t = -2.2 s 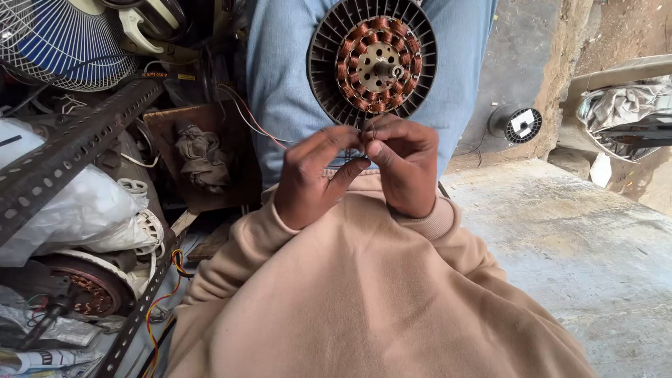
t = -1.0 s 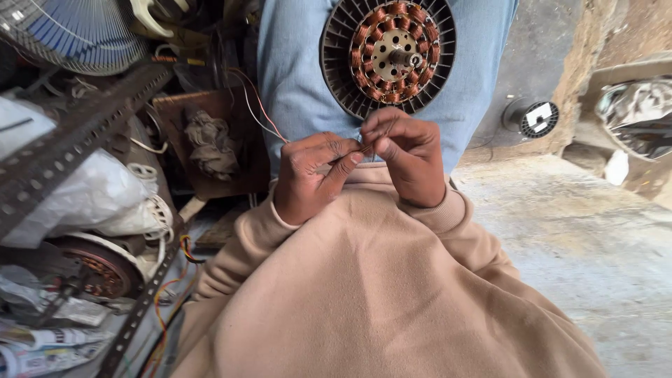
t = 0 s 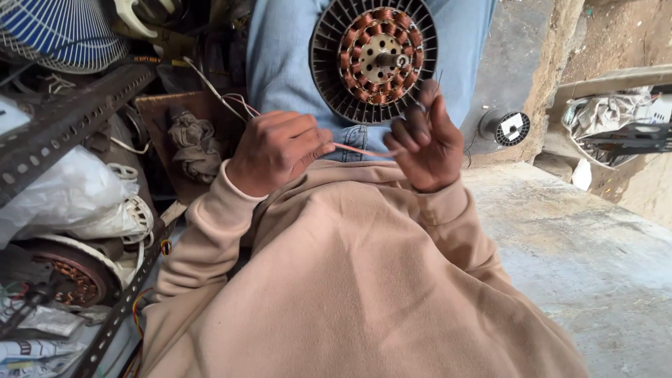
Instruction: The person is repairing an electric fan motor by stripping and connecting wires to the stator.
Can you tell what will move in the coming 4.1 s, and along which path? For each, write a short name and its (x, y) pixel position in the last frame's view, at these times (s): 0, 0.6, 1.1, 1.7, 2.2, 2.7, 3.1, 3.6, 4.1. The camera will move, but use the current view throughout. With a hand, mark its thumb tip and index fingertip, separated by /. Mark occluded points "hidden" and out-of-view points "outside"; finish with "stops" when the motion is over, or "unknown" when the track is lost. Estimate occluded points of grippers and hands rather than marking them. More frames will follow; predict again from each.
red and white wire bundle: (344, 148) (368, 105) (397, 64) (424, 20) (426, 18) (417, 31) (410, 35) (380, 34) (298, 24)
left hand: (337, 156)/(327, 143) (335, 105)/(323, 103) (377, 28)/(358, 18) outside (424, 4)/outside (410, 31)/(387, 28) (415, 35)/(398, 32) (371, 21)/(350, 28) (236, 11)/outside
right hand: (443, 99)/(419, 104) (429, 112)/(423, 106) (442, 118)/(443, 114) (409, 85)/(405, 72) (399, 75)/(401, 63) (399, 77)/(401, 62) (400, 78)/(401, 64) (419, 82)/(419, 73) (407, 153)/(532, 20)

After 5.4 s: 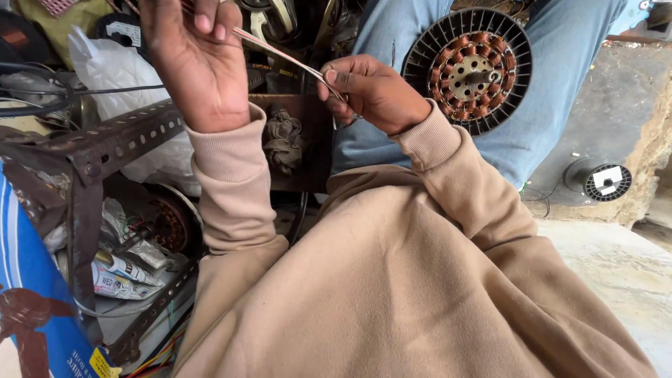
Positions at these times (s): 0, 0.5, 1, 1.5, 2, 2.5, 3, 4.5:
red and white wire bundle: (281, 55) (271, 69) (264, 71) (285, 81) (267, 86) (269, 94) (279, 101) (256, 129)
left hand: outside (135, 13)/(150, 23) (161, 49)/(181, 54) (168, 58)/(174, 70) (169, 78)/(175, 69) (182, 88)/(185, 79) (188, 96)/(190, 103) (145, 139)/(162, 149)
right hand: (328, 74)/(328, 101) (329, 82)/(326, 108) (346, 79)/(343, 101) (343, 82)/(344, 105) (350, 83)/(356, 106) (349, 84)/(356, 105) (353, 86)/(357, 108) (375, 80)/(336, 98)

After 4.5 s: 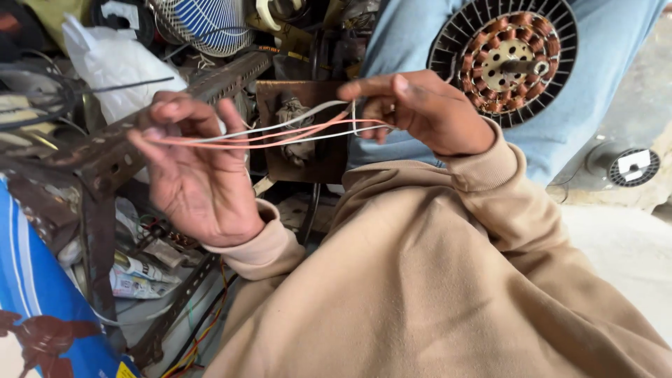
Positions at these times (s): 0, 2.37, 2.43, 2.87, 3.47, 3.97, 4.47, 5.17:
red and white wire bundle: (268, 134) (154, 59) (152, 58) (137, 56) (115, 53) (229, 84) (238, 97) (304, 135)
right hand: (400, 80)/(353, 97) (345, 82)/(356, 110) (355, 73)/(365, 102) outside/(298, 7) (337, 7)/outside (317, 141)/(318, 126) (346, 134)/(346, 120) (428, 114)/(418, 106)

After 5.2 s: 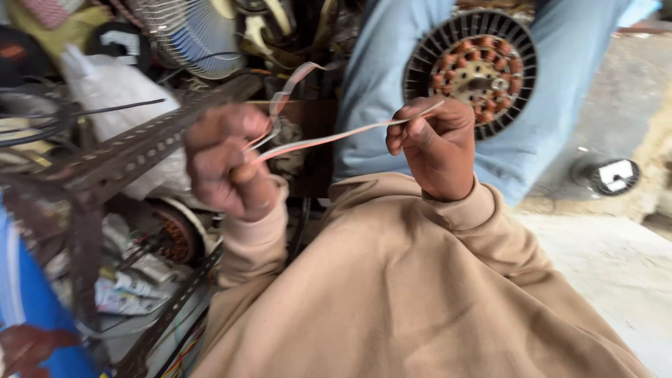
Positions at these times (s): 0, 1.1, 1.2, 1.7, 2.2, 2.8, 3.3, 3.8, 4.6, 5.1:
red and white wire bundle: (299, 145) (378, 189) (376, 189) (393, 170) (389, 168) (376, 175) (374, 181) (373, 179) (314, 124) (388, 88)
left hand: (234, 166)/(232, 145) (342, 191)/(339, 193) (343, 193)/(341, 195) (351, 173)/(337, 170) (349, 174)/(338, 169) (352, 179)/(341, 172) (342, 185)/(332, 176) (344, 184)/(330, 176) (352, 167)/(341, 164) (363, 111)/(354, 111)
right hand: (415, 124)/(406, 117) (529, 183)/(542, 172) (530, 184)/(546, 172) (521, 169)/(512, 160) (515, 168)/(505, 163) (525, 166)/(519, 175) (518, 187)/(507, 176) (521, 186)/(509, 179) (354, 187)/(355, 156) outside

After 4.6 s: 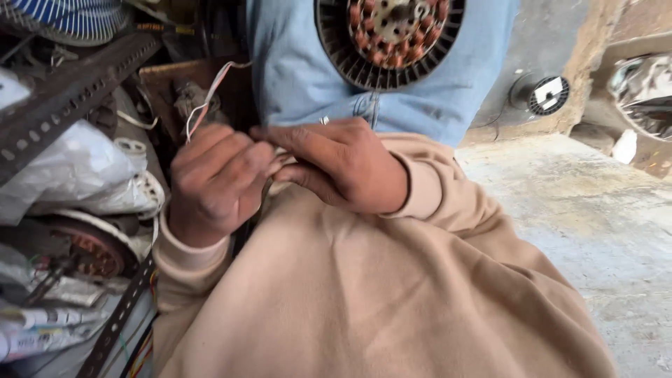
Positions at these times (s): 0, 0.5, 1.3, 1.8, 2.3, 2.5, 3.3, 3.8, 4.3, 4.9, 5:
red and white wire bundle: (210, 100) (307, 36) (265, 29) (287, 45) (310, 82) (311, 75) (334, 65) (332, 76) (334, 87) stops
orange-handled scissors: hidden hidden outside (299, 119) (304, 125) (310, 121) (337, 133) (333, 134) (336, 132) stops
left hand: (275, 147)/(261, 146) (280, 71)/(269, 72) (231, 50)/(239, 65) (251, 65)/(265, 75) (268, 93)/(275, 104) (269, 92)/(275, 97) (294, 88)/(301, 99) (292, 93)/(310, 104) (297, 92)/(294, 103) (297, 98)/(311, 104) (298, 98)/(303, 109)
right hand: (279, 175)/(273, 136) outside outside (305, 150)/(289, 123) (311, 159)/(306, 117) (313, 157)/(310, 132) (338, 169)/(318, 151) (338, 173)/(319, 153) (337, 172)/(332, 161) (342, 172)/(328, 160) (345, 170)/(335, 159)

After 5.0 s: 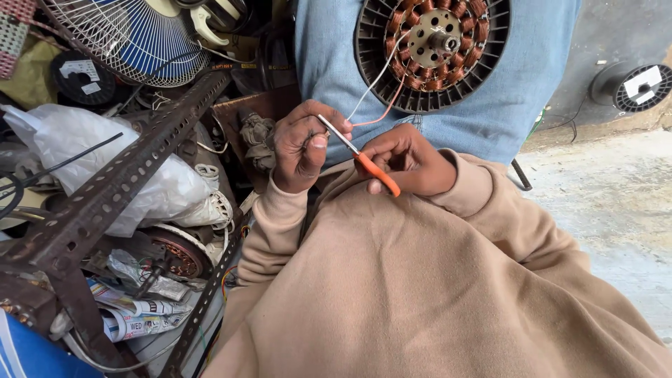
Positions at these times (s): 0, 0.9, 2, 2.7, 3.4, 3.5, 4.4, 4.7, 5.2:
red and white wire bundle: (357, 121) (321, 152) hidden hidden (297, 131) (387, 125) (359, 131) (332, 169) (318, 185)
orange-handled scissors: (362, 159) (393, 146) (498, 80) (478, 61) (461, 70) stops
short red and white wire pieces: hidden (361, 131) (393, 56) (401, 60) stops
left hand: (321, 136)/(332, 140) (313, 125)/(318, 144) (343, 12)/(356, 24) (290, 80)/(301, 100) (378, 119)/(378, 122) (386, 125)/(385, 125) (330, 140)/(330, 141) (282, 184)/(285, 180) (269, 207)/(272, 203)
right hand: (372, 191)/(364, 181) (388, 165)/(384, 129) (485, 94)/(487, 77) (478, 78)/(489, 69) (426, 118)/(431, 99) (403, 140)/(405, 117) (414, 115)/(418, 111) (421, 102)/(418, 107) (413, 122)/(412, 127)

